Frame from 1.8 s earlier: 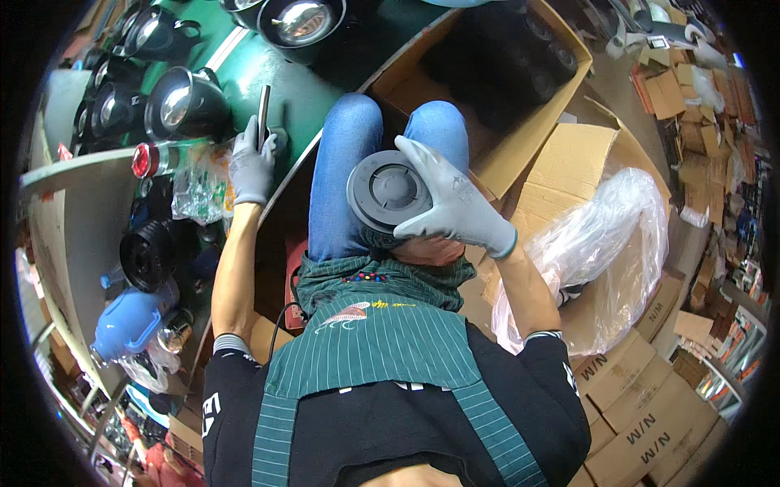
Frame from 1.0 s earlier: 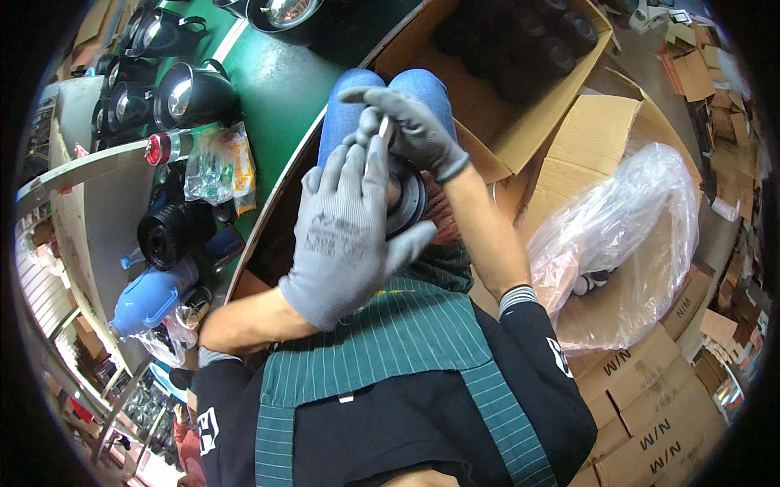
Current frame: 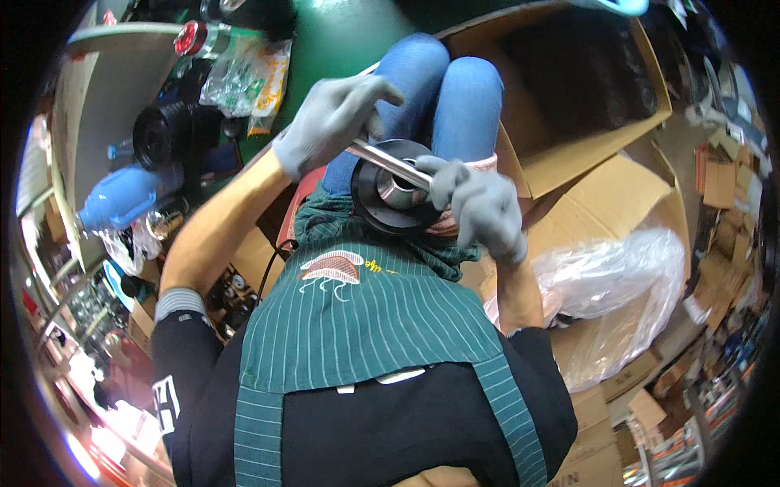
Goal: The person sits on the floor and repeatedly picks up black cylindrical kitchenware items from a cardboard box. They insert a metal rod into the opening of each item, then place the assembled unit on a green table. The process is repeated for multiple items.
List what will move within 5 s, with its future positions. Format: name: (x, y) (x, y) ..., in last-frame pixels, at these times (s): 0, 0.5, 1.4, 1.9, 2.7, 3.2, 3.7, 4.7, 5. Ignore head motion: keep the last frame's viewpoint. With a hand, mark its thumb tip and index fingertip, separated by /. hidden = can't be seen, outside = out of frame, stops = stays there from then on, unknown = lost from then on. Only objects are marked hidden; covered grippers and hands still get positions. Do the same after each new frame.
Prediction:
metal T-handle wrench: (392, 168) (430, 167) (401, 150) (382, 139) (379, 152) (401, 144) (419, 165) (325, 62) (316, 55)
black thermos jug: (396, 195) (396, 195) (396, 195) (396, 195) (396, 195) (396, 195) (396, 195) (403, 189) (394, 228)
left hand: (381, 79)/(398, 99) (533, 130)/(489, 149) (395, 195)/(358, 177) (394, 162)/(344, 159) (375, 173)/(342, 150) (412, 173)/(367, 153) (408, 191)/(380, 161) (333, 82)/(324, 90) (324, 66)/(313, 72)
right hand: (460, 217)/(471, 237) (352, 263)/(369, 253) (471, 59)/(393, 38) (514, 75)/(457, 46) (461, 84)/(463, 123) (468, 78)/(473, 115) (505, 126)/(499, 167) (398, 229)/(442, 157) (381, 272)/(411, 221)

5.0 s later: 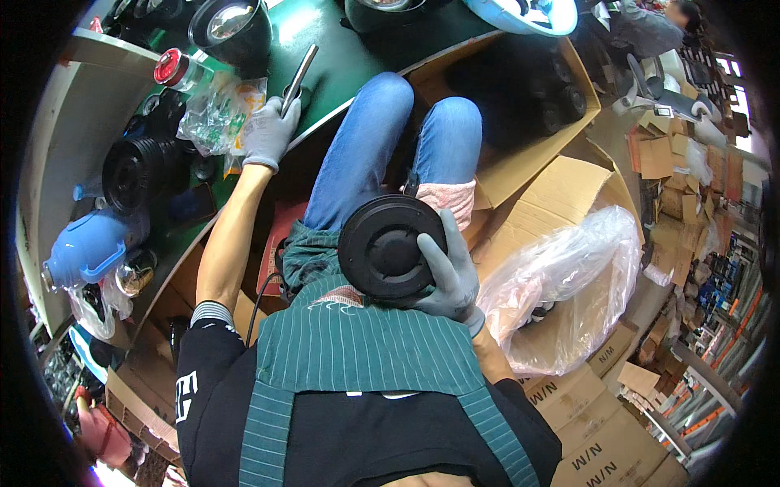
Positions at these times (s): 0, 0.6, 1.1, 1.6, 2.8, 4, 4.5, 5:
black thermos jug: (390, 248) outside outside outside outside hidden hidden hidden
black thermos jug: hidden outside outside outside hidden (370, 157) (297, 214) (344, 177)
left hand: (298, 104)/(283, 110) (268, 55)/(213, 13) outside outside unknown
right hand: (388, 290)/(420, 233) (470, 30)/(400, 16) (476, 132)/(451, 114) (414, 147)/(402, 134) (422, 87)/(425, 46) (449, 218)/(471, 195) (462, 83)/(476, 81) (465, 82)/(477, 77)

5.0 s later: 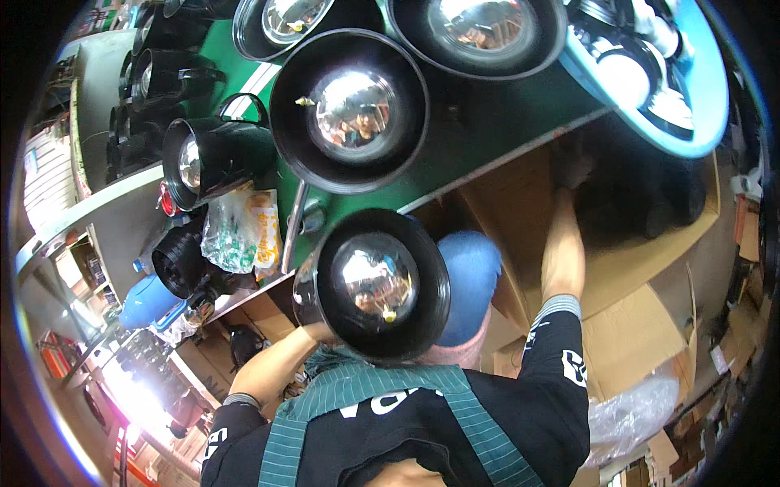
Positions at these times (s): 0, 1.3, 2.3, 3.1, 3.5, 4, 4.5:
black thermos jug: (372, 286) (365, 383) (355, 409) (363, 398) (346, 400) (350, 389) (332, 395)
black round base cap: hidden (436, 419) (458, 390) (453, 373) (437, 411) (448, 387) (430, 411)
left hand: (352, 289)/(364, 266) (367, 352)/(391, 344) (303, 376)/(307, 379) (318, 367)/(321, 363) (312, 357)/(324, 339) (316, 375)/(311, 361) (248, 347)/(319, 312)
right hand: (557, 136)/(574, 128) (391, 449)/(418, 451) (450, 388)/(418, 357) (447, 386)/(440, 331) (414, 445)/(440, 380) (429, 399)/(439, 341) (412, 449)/(423, 385)

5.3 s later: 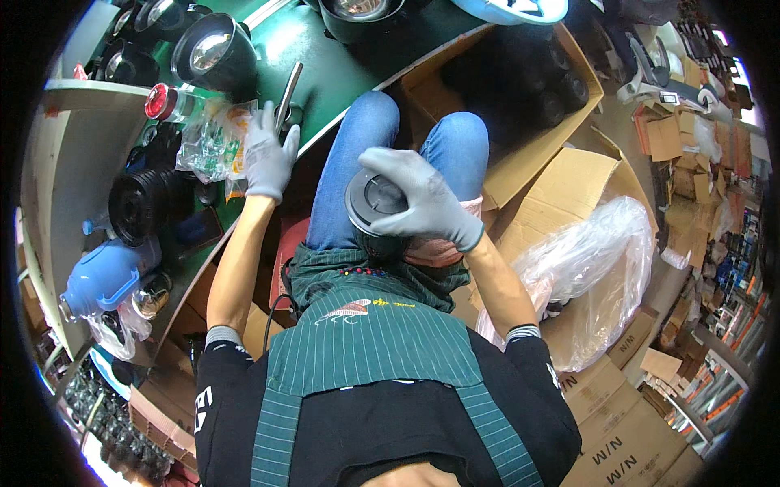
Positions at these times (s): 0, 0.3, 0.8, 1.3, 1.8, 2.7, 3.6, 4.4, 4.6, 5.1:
metal T-handle wrench: (285, 107) (349, 128) (404, 163) (394, 212) (416, 211) hidden (356, 202) (380, 190) (298, 120) (285, 106)
black thermos jug: (383, 217) (381, 240) (381, 240) (381, 240) (381, 240) (381, 240) (381, 240) (381, 240) (379, 241) (394, 198)
black round base cap: (381, 200) (385, 227) (385, 227) (385, 227) (385, 227) (385, 227) (385, 227) (385, 227) (380, 228) (462, 189)
left hand: (288, 125)/(269, 101) (330, 143)/(335, 112) (448, 258)/(445, 173) (379, 125)/(393, 154) (494, 163)/(475, 193) (387, 219)/(368, 222) (373, 229)/(324, 229) (358, 209)/(335, 187) (305, 140)/(288, 153) (292, 191)/(277, 160)
right hand: (380, 219)/(370, 156) (481, 163)/(439, 120) (409, 103)/(373, 104) (451, 259)/(458, 266) (377, 314)/(383, 301) (429, 100)/(360, 97) (393, 118)/(398, 136) (422, 251)/(430, 201) (377, 279)/(395, 206) (437, 255)/(471, 170)

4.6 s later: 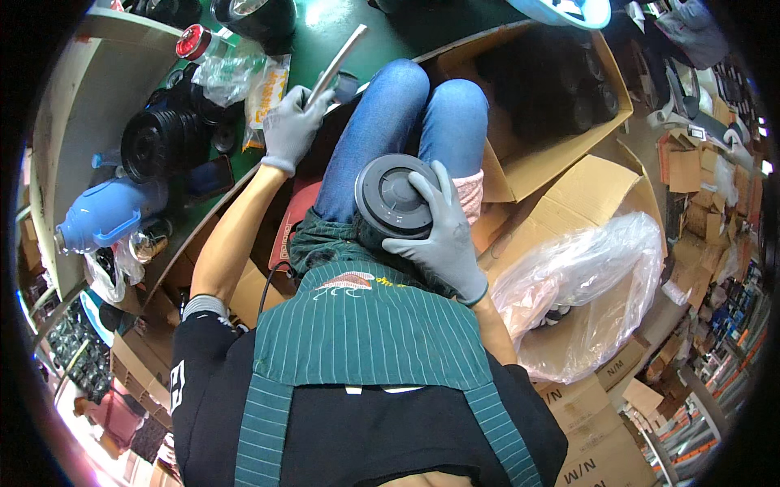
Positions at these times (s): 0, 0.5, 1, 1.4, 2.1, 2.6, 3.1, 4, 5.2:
metal T-handle wrench: (329, 78) (318, 64) stops
black thermos jug: (394, 209) (420, 162) outside outside stops
black thermos jug: hidden hidden outside outside outside hidden (473, 133) (311, 191) (290, 198)
black round base cap: (397, 195) (491, 162) hidden hidden hidden hidden hidden hidden hidden
left hand: (333, 99)/(314, 110) (313, 145)/(302, 110) outside outside outside outside (350, 142)/(358, 102) (310, 176)/(310, 166) (316, 162)/(316, 161)
right hand: (386, 248)/(417, 174) (457, 223)/(501, 145) (417, 68)/(370, 67) (414, 115)/(378, 120) (409, 112)/(375, 124) outside (484, 221)/(522, 202) (481, 91)/(495, 86) (509, 106)/(503, 116)

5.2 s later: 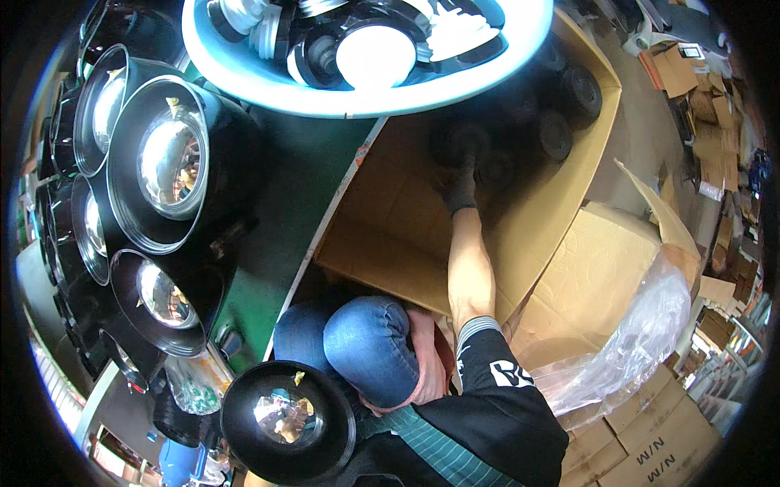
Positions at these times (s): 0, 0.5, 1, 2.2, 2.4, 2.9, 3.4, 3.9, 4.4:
metal T-handle wrench: (223, 349) (223, 349) (223, 349) (223, 349) (223, 349) (223, 349) (223, 349) (223, 349) (258, 377)
black thermos jug: (289, 422) (306, 394) (305, 426) (331, 468) (323, 470) (321, 471) (313, 483) (371, 450) (360, 454)
black round base cap: hidden (469, 150) (350, 449) outside (402, 457) (398, 454) outside (378, 440) (355, 446)
left hand: (290, 364)/(291, 351) (287, 357)/(289, 342) (291, 377)/(305, 351) (317, 410)/(307, 385) (278, 432)/(266, 420) (285, 443)/(266, 431) (280, 429)/(272, 413) (336, 417)/(333, 416) (269, 396)/(246, 367)
right hand: (458, 154)/(459, 157) (453, 155)/(487, 144) (378, 448)/(351, 445) outside/(376, 485) (411, 467)/(387, 416) (382, 456)/(370, 407) outside/(366, 469) (384, 446)/(352, 402) (400, 459)/(353, 375)

